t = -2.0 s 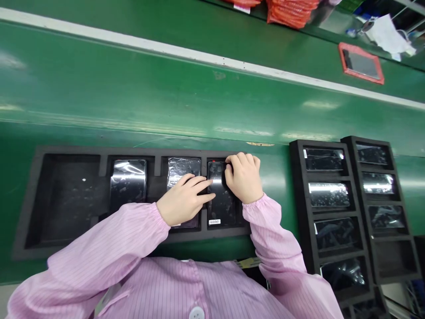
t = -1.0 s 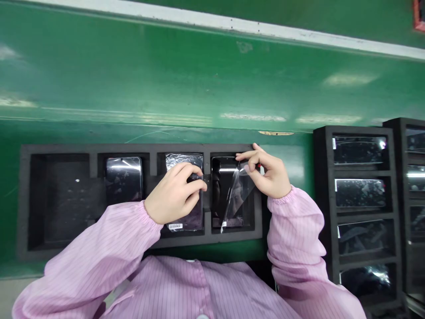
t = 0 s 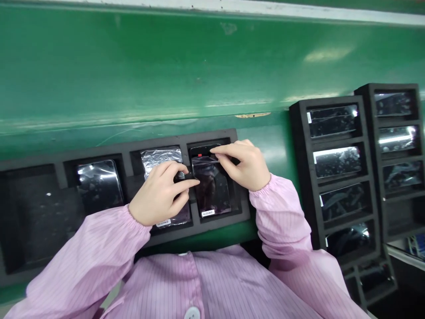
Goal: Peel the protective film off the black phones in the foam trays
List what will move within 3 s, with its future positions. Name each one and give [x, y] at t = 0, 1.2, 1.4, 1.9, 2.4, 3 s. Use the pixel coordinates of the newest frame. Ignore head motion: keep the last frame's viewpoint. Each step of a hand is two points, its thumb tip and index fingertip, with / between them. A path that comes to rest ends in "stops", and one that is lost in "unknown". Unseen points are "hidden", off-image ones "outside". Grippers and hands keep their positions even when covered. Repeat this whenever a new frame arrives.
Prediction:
black foam tray: [126, 202] [126, 202] [126, 202] [126, 202] [126, 202] [156, 190]
black phone with gold camera rings: [166, 188] [163, 190] [151, 198] [93, 210] [49, 213] [22, 224]
black phone with blue camera rings: [211, 182] [212, 180] [213, 180] [216, 189] [157, 194] [155, 195]
black phone with blue camera rings: [102, 195] [102, 195] [102, 195] [102, 195] [102, 195] [89, 197]
left hand: [185, 186]/[198, 183] [182, 188]/[184, 177] [166, 191]/[159, 173] [54, 209]/[77, 173] [18, 219]/[22, 192] [78, 207]/[76, 184]
right hand: [218, 154]/[209, 153] [196, 182]/[205, 153] [207, 178]/[218, 147] [228, 183]/[234, 150] [164, 190]/[170, 155] [228, 167]/[257, 146]

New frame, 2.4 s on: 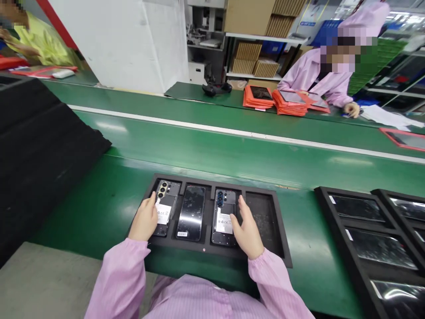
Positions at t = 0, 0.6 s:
left hand: [153, 206]/[155, 193] [187, 208]/[185, 197]
right hand: [233, 214]/[238, 196] [269, 217]/[289, 210]

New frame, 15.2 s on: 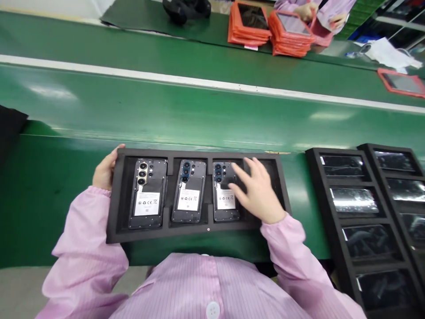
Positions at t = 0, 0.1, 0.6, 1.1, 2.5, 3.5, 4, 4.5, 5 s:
black foam tray: [201, 194] [201, 193] [201, 194] [206, 196] [216, 193] [178, 183] [223, 201] stops
black phone with gold camera rings: [148, 192] [149, 193] [149, 195] [143, 197] [148, 194] [166, 181] [168, 184] [164, 191] [167, 193]
black phone with blue camera rings: [226, 191] [226, 191] [226, 192] [231, 195] [231, 191] hidden hidden [233, 179] [225, 180]
left hand: [119, 151]/[123, 146] [122, 153]/[125, 145] [135, 167]/[134, 164] [117, 173]/[112, 155] [125, 167]/[120, 156] [147, 155]/[140, 141] [173, 166]/[161, 156] [168, 159]/[162, 158] [157, 158]/[161, 165]
right hand: [234, 184]/[235, 165] [217, 184]/[217, 166] [225, 176]/[232, 158] [290, 170]/[289, 172] [285, 171]/[288, 174] unknown

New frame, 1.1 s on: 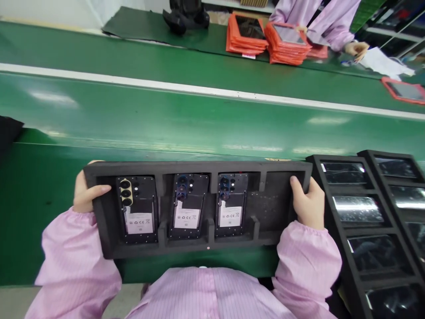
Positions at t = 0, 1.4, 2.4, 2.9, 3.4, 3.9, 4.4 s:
black foam tray: [205, 208] [215, 203] [174, 195] [222, 214] stops
black phone with gold camera rings: [138, 209] [143, 205] [163, 190] [165, 193] [161, 200] [164, 202] [157, 213]
black phone with blue camera rings: [231, 206] [231, 201] hidden hidden [232, 188] [224, 189] [216, 191]
black phone with blue camera rings: [189, 206] [188, 202] [181, 202] [188, 209] [188, 209] [188, 209] [194, 208]
left hand: [111, 184]/[107, 165] [120, 177]/[115, 165] [143, 163]/[137, 149] [171, 175]/[158, 165] [165, 168]/[159, 166] [154, 166]/[158, 174] [134, 173]/[166, 179]

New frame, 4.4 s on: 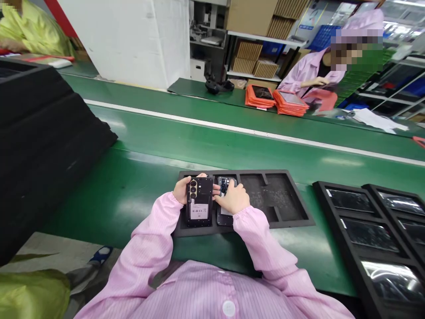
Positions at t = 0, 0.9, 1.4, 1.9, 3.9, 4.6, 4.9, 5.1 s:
black phone with gold camera rings: [200, 201] [221, 194] [228, 195] [240, 187] [241, 199] [237, 205] stops
black phone with blue camera rings: [240, 194] [230, 195] [233, 192] [244, 183] [246, 199] [241, 205] stops
black phone with blue camera rings: [226, 201] [239, 196] [238, 192] [249, 183] [257, 199] [247, 201] stops
left hand: [194, 170]/[206, 180] [215, 156]/[222, 158] [234, 162]/[237, 169] [246, 170]/[239, 160] [252, 216]/[255, 174] [250, 235]/[245, 183] stops
right hand: [215, 196]/[231, 183] [227, 189]/[234, 162] [230, 181]/[236, 164] [237, 184]/[241, 163] [243, 189]/[235, 182] [228, 215]/[232, 185] stops

